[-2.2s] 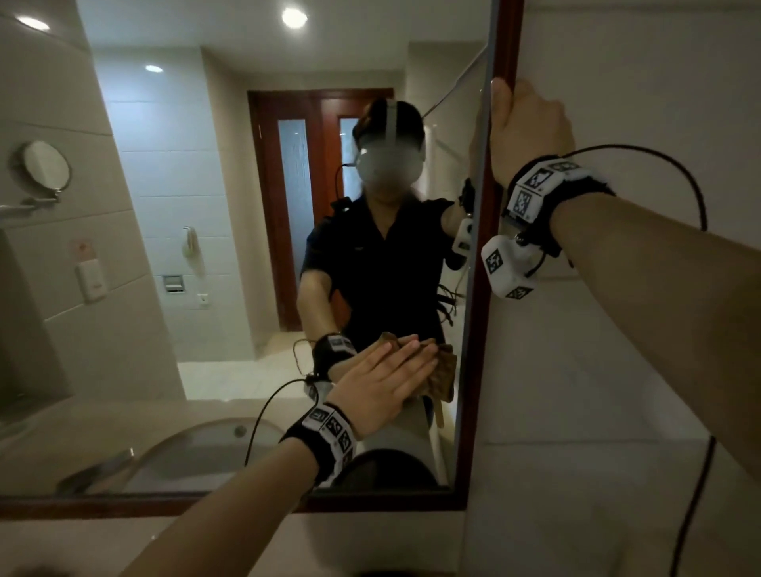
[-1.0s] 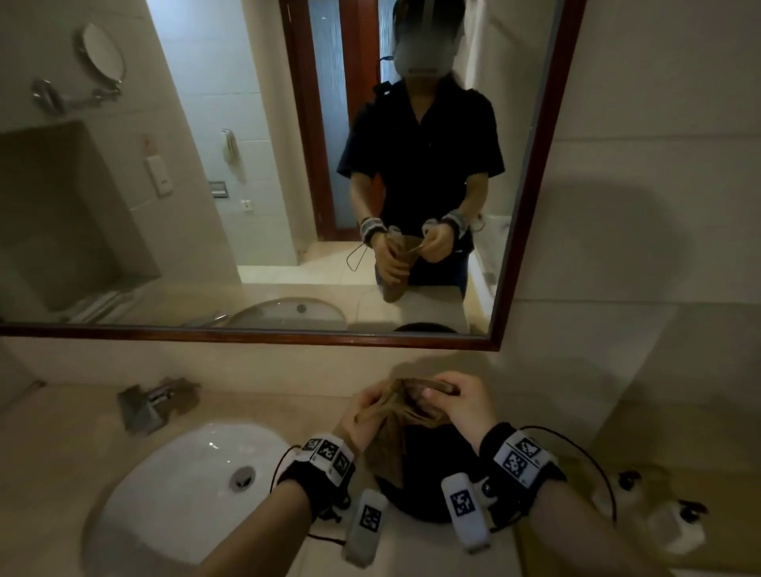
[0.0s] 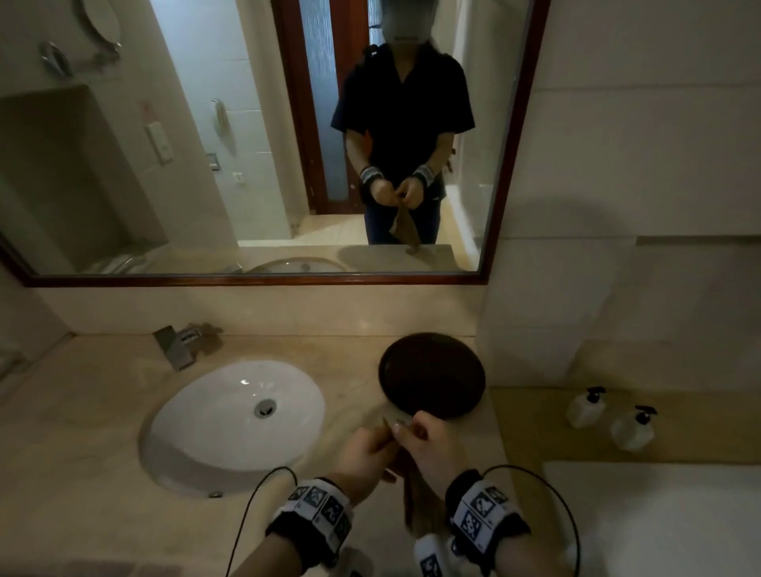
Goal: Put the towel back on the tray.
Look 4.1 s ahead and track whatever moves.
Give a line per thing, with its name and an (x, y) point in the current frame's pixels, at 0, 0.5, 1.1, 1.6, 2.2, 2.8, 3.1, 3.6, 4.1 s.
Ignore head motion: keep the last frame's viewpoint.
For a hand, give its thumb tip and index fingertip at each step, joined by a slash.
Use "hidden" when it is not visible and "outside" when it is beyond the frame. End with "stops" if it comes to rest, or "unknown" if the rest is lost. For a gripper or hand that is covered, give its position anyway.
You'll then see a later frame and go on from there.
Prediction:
brown striped towel: (419, 488) (407, 540) (363, 569) (371, 524) (393, 485) (388, 492) (389, 496) stops
left hand: (397, 440)/(409, 448) (383, 478)/(397, 485) (268, 494)/(272, 506) (299, 461)/(300, 470) (323, 421)/(333, 427) (311, 495)/(319, 495) (309, 519)/(317, 515) (306, 532)/(321, 518) (351, 483)/(349, 459)
right hand: (393, 423)/(412, 442) (399, 472)/(407, 490) (456, 491)/(461, 501) (461, 472)/(460, 468) (458, 417)/(455, 419) (466, 493)/(464, 490) (473, 518)/(471, 514) (474, 533)/(473, 527) (430, 488)/(429, 471)

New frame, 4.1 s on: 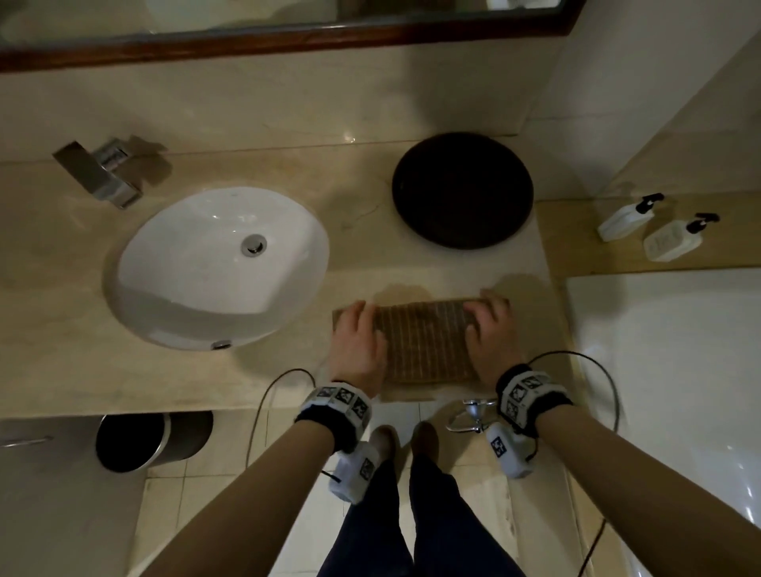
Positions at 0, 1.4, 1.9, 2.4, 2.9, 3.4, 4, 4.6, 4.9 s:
brown striped towel: (423, 341) (413, 328) (457, 343) (388, 332) (374, 334) (386, 339) (388, 338) (380, 328) (410, 307)
left hand: (379, 329)/(372, 303) (499, 303)/(505, 298) (478, 302)/(490, 301) (375, 291)/(383, 300) (326, 305)/(337, 297) (387, 300)/(388, 285) (392, 299)/(386, 291) (371, 285)/(366, 278) (396, 259)/(388, 256)
right hand: (471, 326)/(468, 308) (511, 336)/(520, 328) (503, 353)/(510, 356) (360, 363)/(374, 363) (333, 367)/(338, 361) (402, 352)/(421, 352) (420, 342)/(435, 346) (415, 325)/(417, 322) (460, 290)/(455, 295)

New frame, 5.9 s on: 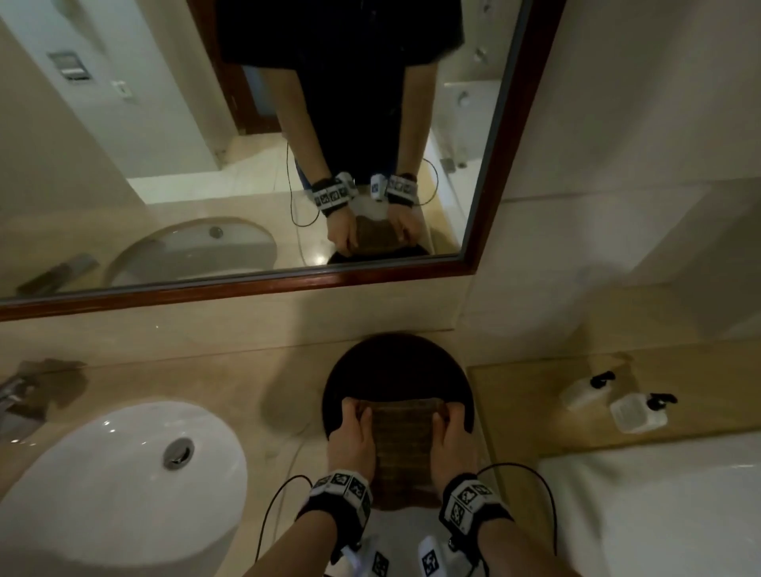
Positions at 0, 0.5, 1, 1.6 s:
brown striped towel: (402, 450) (400, 430) (397, 416) (398, 414)
left hand: (367, 407)/(364, 408) (366, 387)/(364, 387) (367, 376)/(355, 377) (364, 376)/(373, 392)
right hand: (438, 413)/(441, 409) (433, 390)/(438, 391) (428, 378)/(438, 382) (433, 389)/(426, 399)

